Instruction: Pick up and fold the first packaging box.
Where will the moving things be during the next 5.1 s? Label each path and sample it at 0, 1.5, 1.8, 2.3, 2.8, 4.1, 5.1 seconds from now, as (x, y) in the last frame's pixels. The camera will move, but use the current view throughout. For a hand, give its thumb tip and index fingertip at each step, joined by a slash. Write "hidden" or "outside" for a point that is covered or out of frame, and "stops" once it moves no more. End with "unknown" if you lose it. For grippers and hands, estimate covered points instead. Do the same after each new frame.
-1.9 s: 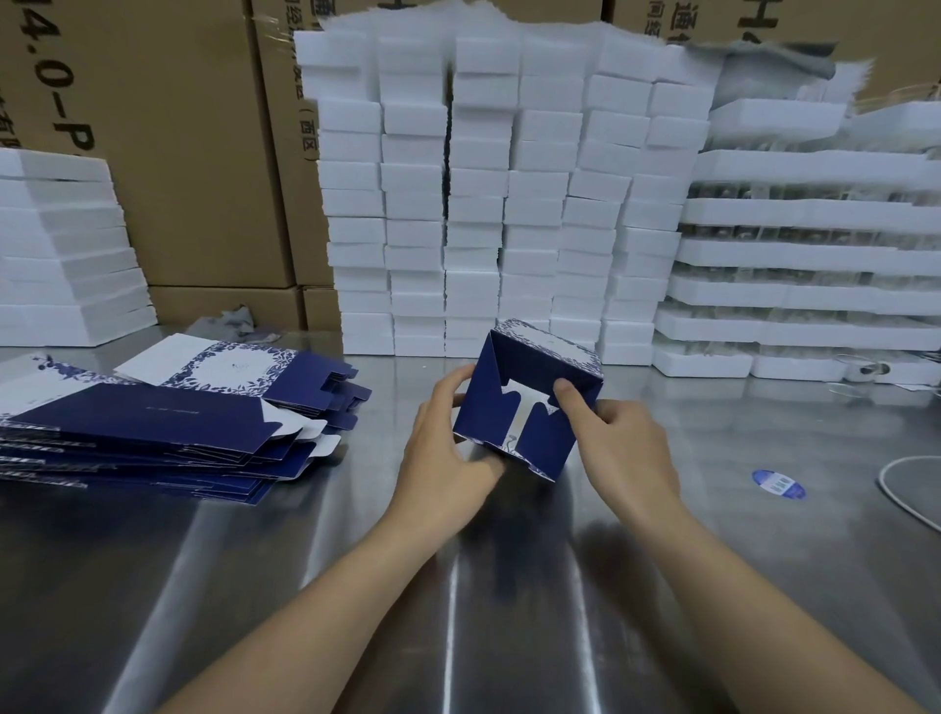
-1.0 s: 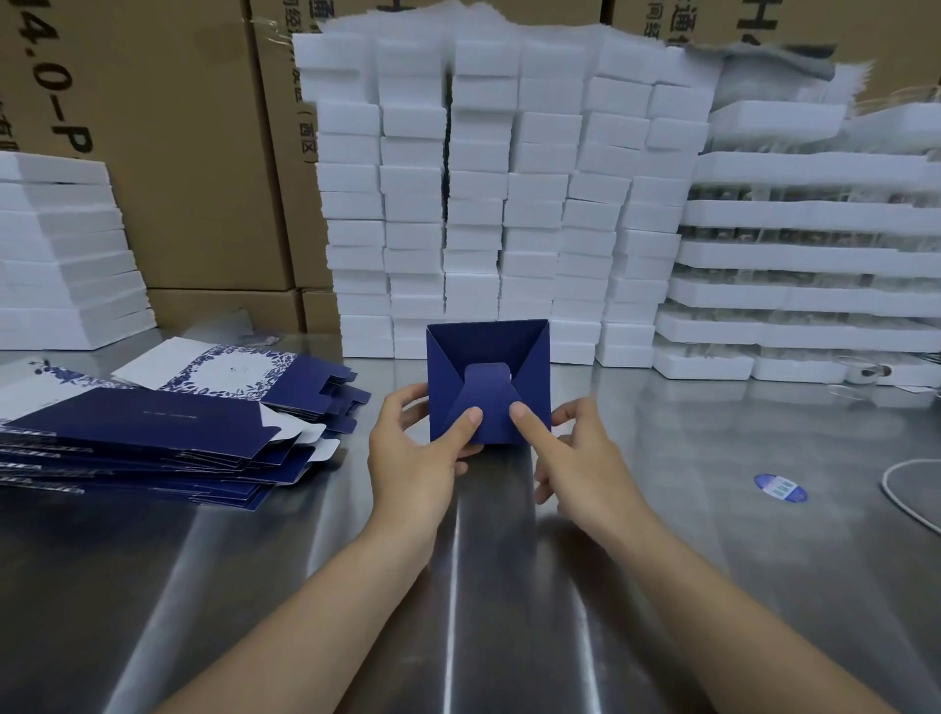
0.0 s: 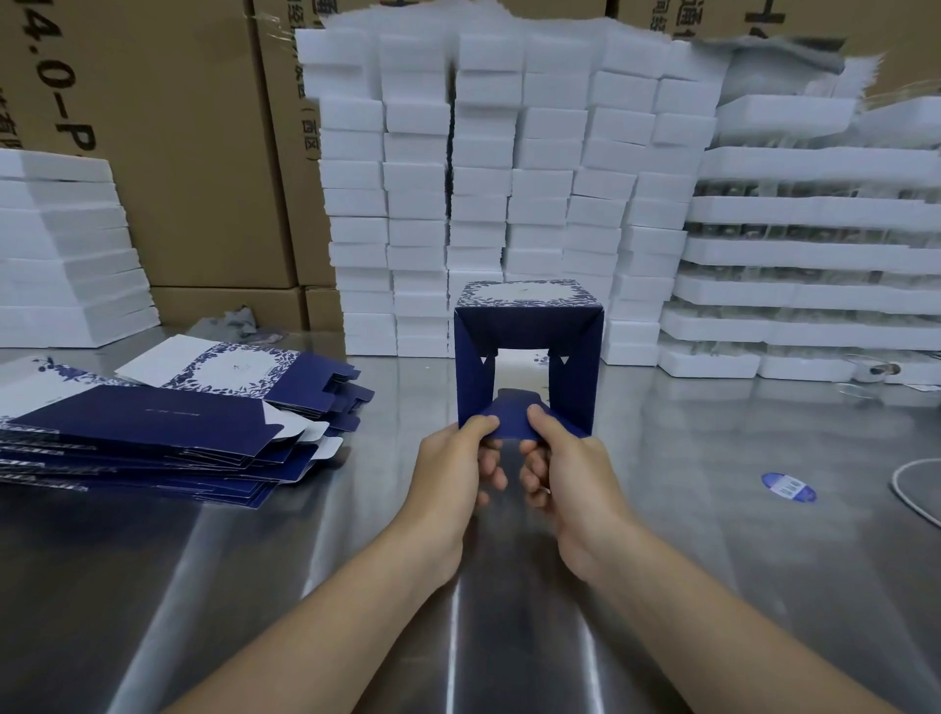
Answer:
navy and white floral packaging box: (526, 361) (512, 332) (516, 344) (513, 347) (526, 337) (514, 399) (500, 417)
left hand: (493, 422)/(500, 446) (496, 431)/(501, 465) (479, 430)/(485, 455) (472, 426)/(475, 447) (484, 419)/(485, 444) (480, 400)/(473, 371) (473, 400)/(455, 391)
right hand: (527, 410)/(522, 452) (518, 433)/(519, 456) (531, 432)/(528, 452) (551, 431)/(546, 444) (559, 434)/(555, 443) (533, 401)/(537, 388) (538, 399)/(537, 410)

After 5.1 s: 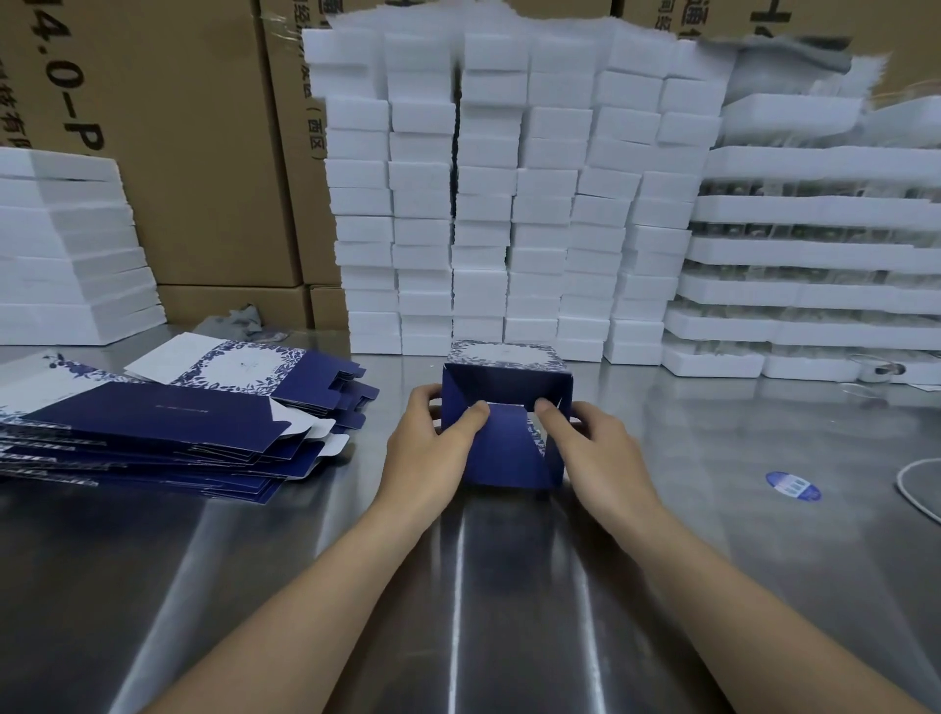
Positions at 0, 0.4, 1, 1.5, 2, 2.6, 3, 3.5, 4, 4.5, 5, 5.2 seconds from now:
navy and white floral packaging box: (506, 415) (514, 423) (516, 415) (518, 359) (508, 368) (501, 374) (493, 375) (512, 375) (505, 354) (517, 378) (602, 403) (633, 410)
left hand: (479, 398)/(461, 389) (501, 402)/(460, 399) (515, 405)/(467, 379) (503, 393)/(456, 326) (495, 387)/(468, 333) (454, 357)/(449, 332) (438, 376)/(419, 373) (439, 361)/(446, 358) (491, 379)/(414, 330) (503, 448)/(459, 317) (528, 467)/(571, 353) (550, 471)/(607, 366)
right hand: (543, 397)/(542, 409) (529, 402)/(539, 417) (543, 389)/(540, 419) (529, 379)/(535, 360) (529, 396)/(534, 363) (569, 368)/(561, 348) (552, 366)/(550, 342) (524, 405)/(564, 332) (561, 386)/(569, 335) (548, 377)/(534, 348) (578, 429)/(551, 436) (593, 451)/(568, 445)

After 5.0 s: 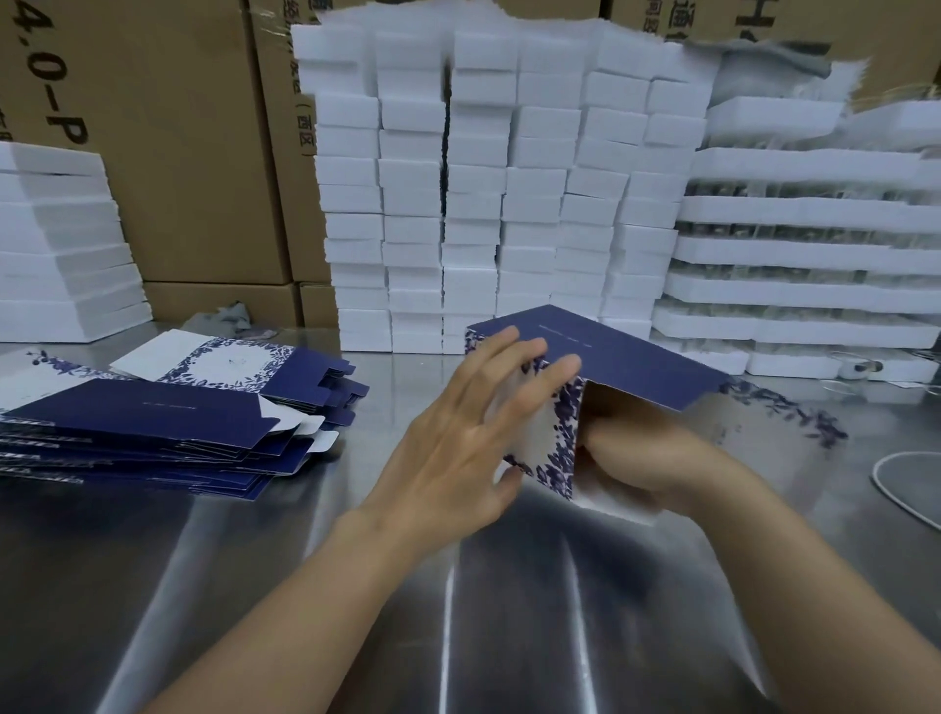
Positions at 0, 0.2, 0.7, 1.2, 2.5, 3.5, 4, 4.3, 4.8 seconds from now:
navy and white floral packaging box: (588, 397) (618, 404) (491, 354) (520, 355) (521, 373) (520, 370) (520, 367) (516, 366) (530, 364)
left hand: (515, 461)/(557, 349) (537, 465)/(592, 361) (476, 440)/(441, 304) (486, 447)/(482, 344) (473, 413)/(463, 373) (471, 429)/(461, 384) (474, 426)/(465, 379) (475, 433)/(465, 384) (478, 427)/(460, 361)
right hand: (564, 424)/(538, 430) (579, 445)/(555, 440) (601, 332)/(577, 320) (596, 340)/(633, 311) (531, 400)/(499, 430) (503, 427)/(501, 449) (510, 430)/(509, 449) (510, 431)/(509, 446) (516, 423)/(509, 445)

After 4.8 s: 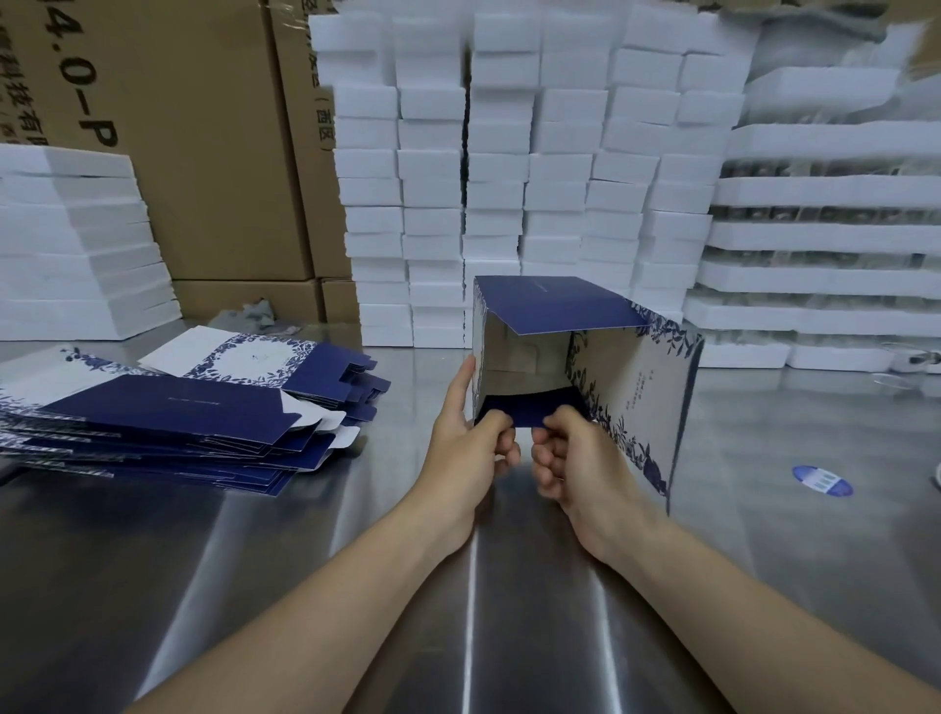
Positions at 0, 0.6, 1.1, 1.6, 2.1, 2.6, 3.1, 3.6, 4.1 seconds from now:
navy and white floral packaging box: (556, 358) (532, 350) (543, 353) (527, 348) (510, 367) (542, 367) (481, 389) (470, 352) (526, 332)
left hand: (501, 423)/(483, 355) (509, 410)/(503, 441) (486, 414)/(487, 434) (487, 410)/(488, 430) (497, 395)/(421, 328) (450, 339)/(480, 346) (441, 372)/(442, 381) (487, 388)/(497, 408) (492, 389)/(502, 429)
right hand: (542, 419)/(534, 442) (539, 416)/(540, 441) (567, 415)/(557, 431) (566, 403)/(549, 429) (576, 407)/(570, 421) (604, 341)/(589, 422) (512, 399)/(541, 390) (509, 381)/(499, 458) (544, 409)/(545, 434)

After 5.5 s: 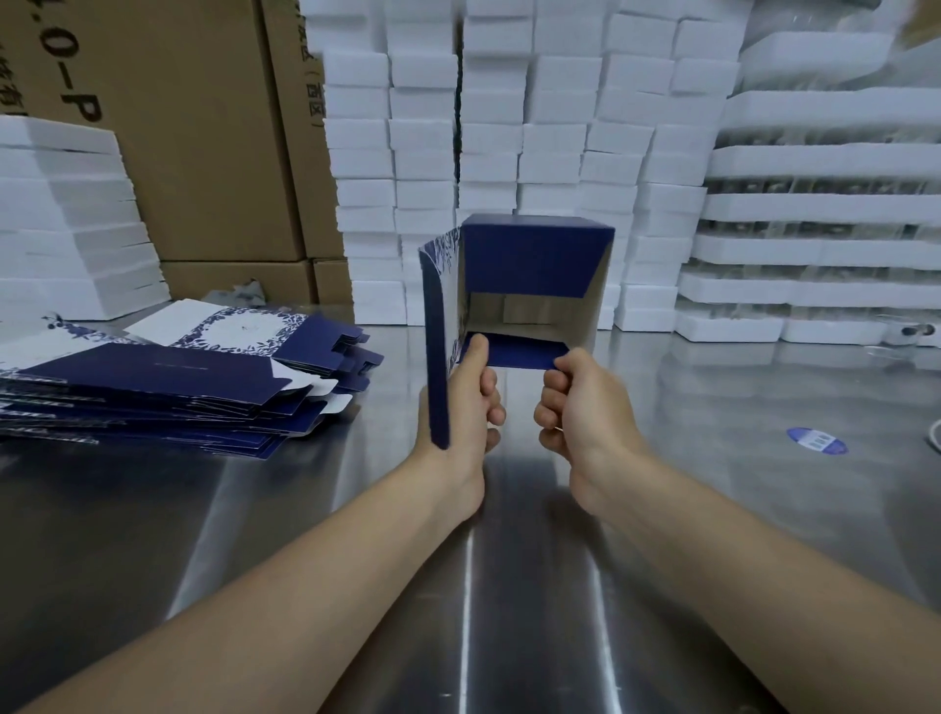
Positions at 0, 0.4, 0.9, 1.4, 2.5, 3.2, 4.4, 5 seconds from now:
navy and white floral packaging box: (526, 293) (494, 288) (481, 291) (489, 295) (527, 291) (500, 334) (511, 374) (517, 383)
left hand: (486, 346)/(486, 392) (474, 343)/(464, 388) (485, 354)/(472, 393) (456, 353)/(465, 395) (513, 350)/(509, 387) (488, 370)/(487, 356) (489, 316)/(497, 317) (518, 336)/(518, 332)
right hand: (556, 368)/(561, 387) (551, 372)/(554, 386) (528, 360)/(534, 388) (521, 346)/(509, 398) (582, 323)/(587, 329) (608, 377)/(565, 317) (549, 327)/(533, 323) (536, 332)/(526, 332)

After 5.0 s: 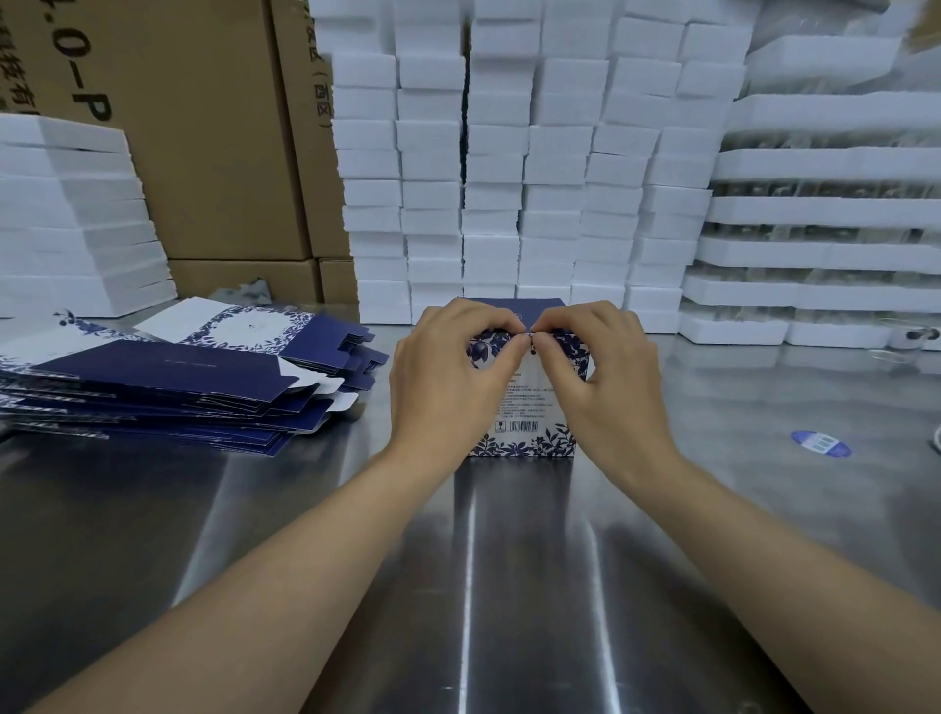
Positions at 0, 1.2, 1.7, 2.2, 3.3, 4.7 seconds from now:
navy and white floral packaging box: (522, 383) (517, 379) (516, 375) (514, 373) (523, 324) (519, 356)
left hand: (524, 337)/(524, 332) (503, 334)/(505, 329) (485, 338)/(487, 323) (475, 335)/(478, 330) (484, 329)/(470, 286) (503, 349)/(510, 351)
right hand: (541, 333)/(532, 333) (549, 335)/(546, 334) (558, 334)/(552, 328) (567, 330)/(560, 329) (576, 327)/(602, 287) (542, 359)/(538, 358)

